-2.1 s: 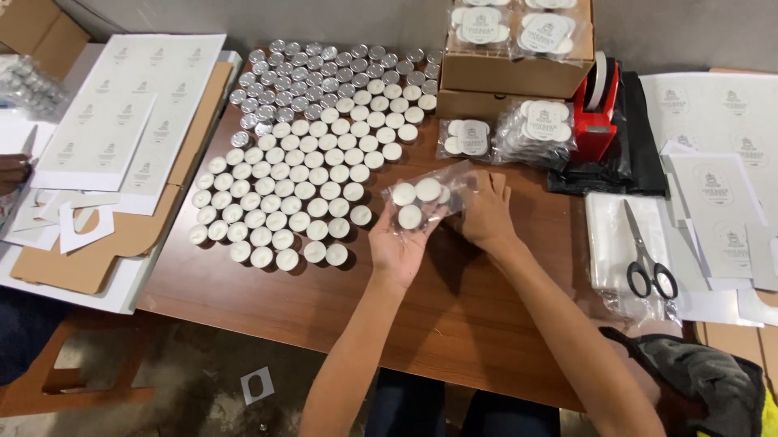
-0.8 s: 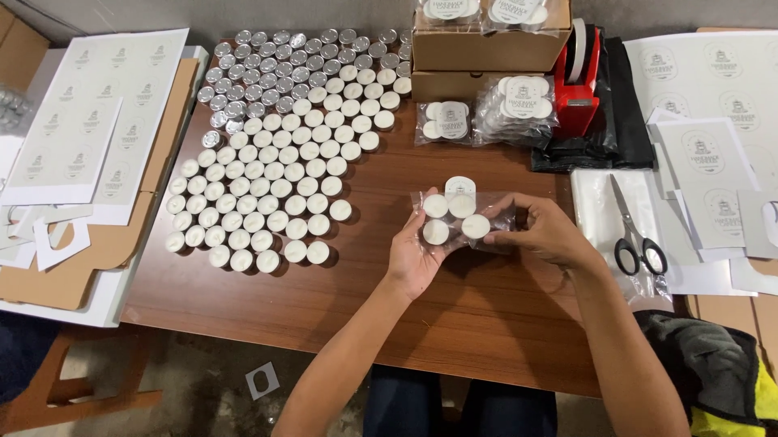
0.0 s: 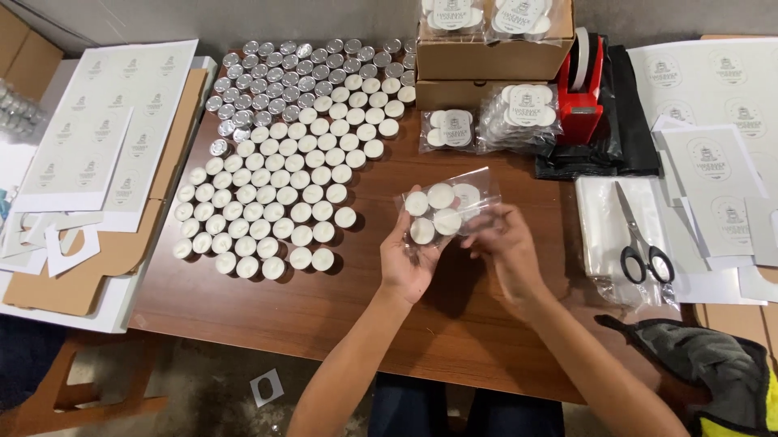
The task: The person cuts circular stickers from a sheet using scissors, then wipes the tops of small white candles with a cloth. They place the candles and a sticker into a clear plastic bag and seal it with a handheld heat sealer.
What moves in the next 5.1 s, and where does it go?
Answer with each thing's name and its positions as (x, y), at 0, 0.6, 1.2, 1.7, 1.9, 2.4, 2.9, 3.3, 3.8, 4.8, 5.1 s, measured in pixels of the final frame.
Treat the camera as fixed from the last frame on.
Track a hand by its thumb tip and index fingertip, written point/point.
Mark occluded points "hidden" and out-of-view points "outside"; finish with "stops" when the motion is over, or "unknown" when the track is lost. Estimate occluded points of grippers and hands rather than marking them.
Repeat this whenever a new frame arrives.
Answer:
clear plastic bag with tealight candles: (445, 208) (472, 211) (474, 223) (470, 222) (467, 222) (447, 235) (446, 231) (450, 234) (448, 238) stops
white tealight candle: (447, 221) (485, 220) (491, 225) (485, 224) (481, 223) (463, 232) (463, 231) (466, 234) (465, 236) hidden hidden
white printed label sticker: (466, 197) (466, 197) (466, 197) (466, 197) (466, 197) (466, 197) (490, 207) (487, 156) (452, 200) (450, 236) (453, 247)
left hand: (407, 208)/(417, 186) (420, 213)/(429, 200) (445, 217)/(451, 210) (448, 215)/(453, 206) (450, 214)/(457, 207) (425, 224)/(435, 216) (424, 227)/(434, 214) (427, 231)/(438, 220) (430, 230)/(441, 220) (428, 231)/(432, 211) (426, 232)/(428, 213)
right hand: (478, 229)/(489, 212) (495, 208)/(493, 202) (498, 208)/(488, 207) (495, 210)/(480, 206) (493, 212)/(482, 206) (474, 214)/(478, 179) (481, 236)/(488, 191) (503, 149)/(514, 135) (461, 187)/(447, 174) (447, 222)/(457, 223) (450, 224)/(458, 225)

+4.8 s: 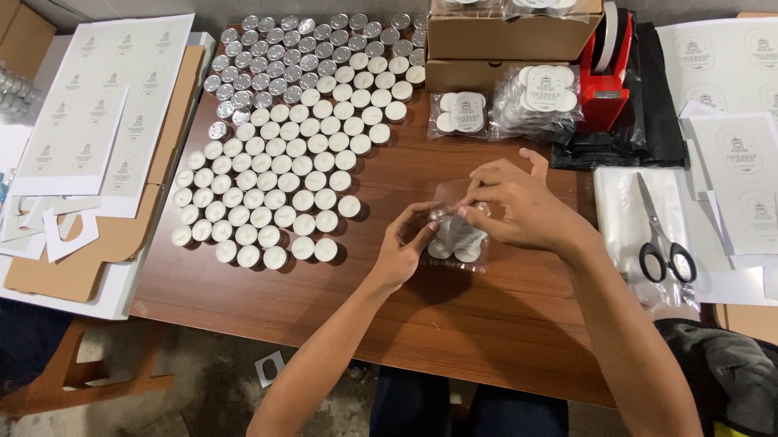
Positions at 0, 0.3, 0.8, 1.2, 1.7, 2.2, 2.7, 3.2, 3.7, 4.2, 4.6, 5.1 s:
clear plastic bag with tealight candles: (458, 233) (458, 234) (458, 227) (475, 225) (471, 227) (473, 229) (477, 232) (478, 234) (477, 231) (464, 245) (468, 253) (468, 240)
white printed label sticker: (463, 229) (466, 241) (468, 236) (484, 236) (479, 236) (476, 237) (480, 237) (480, 240) hidden hidden hidden (473, 236)
left hand: (439, 222)/(444, 201) (437, 223)/(439, 203) (437, 219)/(441, 203) (443, 219)/(452, 208) (440, 221)/(451, 212) (445, 222)/(453, 212) (448, 223)/(451, 221) (447, 230)/(447, 227) (449, 242)/(447, 249) (435, 240)/(436, 246) (469, 272)/(450, 221) (468, 246)/(458, 224)
right hand: (461, 214)/(470, 214) (463, 216)/(471, 217) (486, 189)/(485, 176) (497, 212)/(486, 212) (495, 239)/(490, 209) (500, 221)/(490, 213) (508, 222)/(500, 223) (511, 222)/(513, 230) (515, 228)/(525, 222) (491, 264)/(500, 243) (489, 264)/(495, 251) (486, 247)/(490, 242)

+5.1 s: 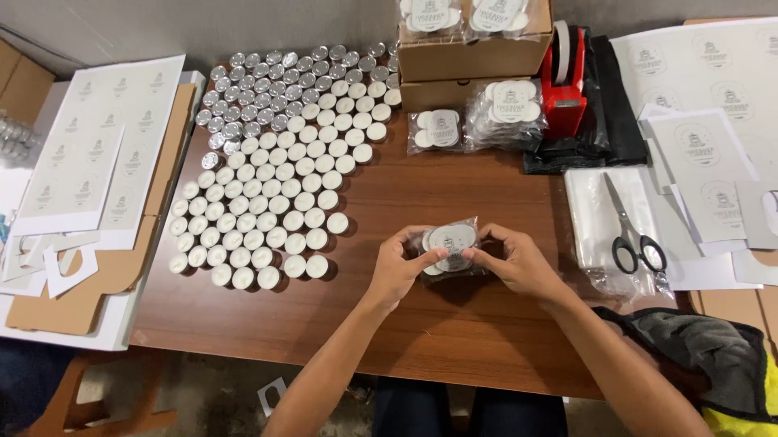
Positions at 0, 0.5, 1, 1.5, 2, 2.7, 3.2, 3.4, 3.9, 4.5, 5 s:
clear plastic bag with tealight candles: (447, 249) (460, 218) (452, 224) (450, 222) (447, 221) (448, 219) (449, 220) (449, 222) (449, 222) (474, 256) (479, 263)
white printed label sticker: (451, 244) (463, 214) (456, 221) (454, 218) (449, 216) (448, 216) (450, 216) (451, 219) (450, 218) hidden hidden
piece of clear tape: hidden hidden hidden (562, 86) (565, 105) (563, 116) (560, 121) (561, 122) (551, 131) (499, 223) (484, 242)
left hand: (448, 254)/(438, 234) (462, 219)/(457, 206) (451, 224)/(448, 211) (448, 222)/(446, 206) (446, 220)/(444, 205) (447, 220)/(443, 202) (451, 222)/(445, 208) (452, 224)/(446, 210) (450, 225)/(444, 212) (464, 259)/(482, 261) (481, 263)/(495, 271)
right hand: (465, 254)/(468, 248) (490, 219)/(501, 207) (580, 82)/(579, 94) (566, 84)/(565, 102) (575, 104)/(565, 120) (571, 116)/(559, 126) (564, 122)/(557, 123) (564, 121)/(557, 124) (552, 128)/(546, 130) (512, 213)/(507, 233) (483, 247)/(479, 254)

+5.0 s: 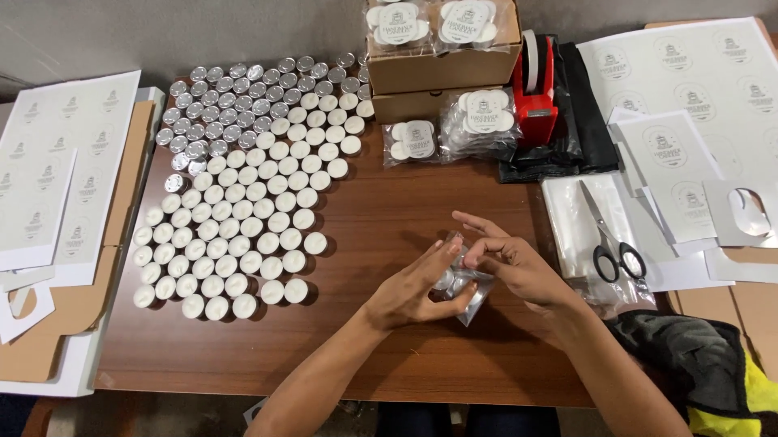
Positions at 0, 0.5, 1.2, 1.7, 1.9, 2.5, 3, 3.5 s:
clear plastic bag with tealight candles: (462, 282) (458, 283) (455, 286) (449, 249) (443, 243) (406, 156) (414, 135) (435, 137)
white printed label sticker: hidden hidden hidden (454, 242) (448, 238) (411, 154) (418, 133) (440, 133)
left hand: (464, 281)/(479, 291) (466, 296)/(471, 298) (450, 281)/(471, 284) (436, 246)/(435, 244) (428, 238)/(430, 239) (391, 156)/(387, 167) (408, 134)/(399, 136) (431, 157)/(409, 141)
right hand: (465, 266)/(461, 272) (451, 270)/(456, 267) (472, 290)/(451, 274) (462, 243)/(460, 229) (462, 244)/(464, 226) (464, 244)/(472, 226) (460, 250)/(462, 235) (497, 234)/(502, 219)

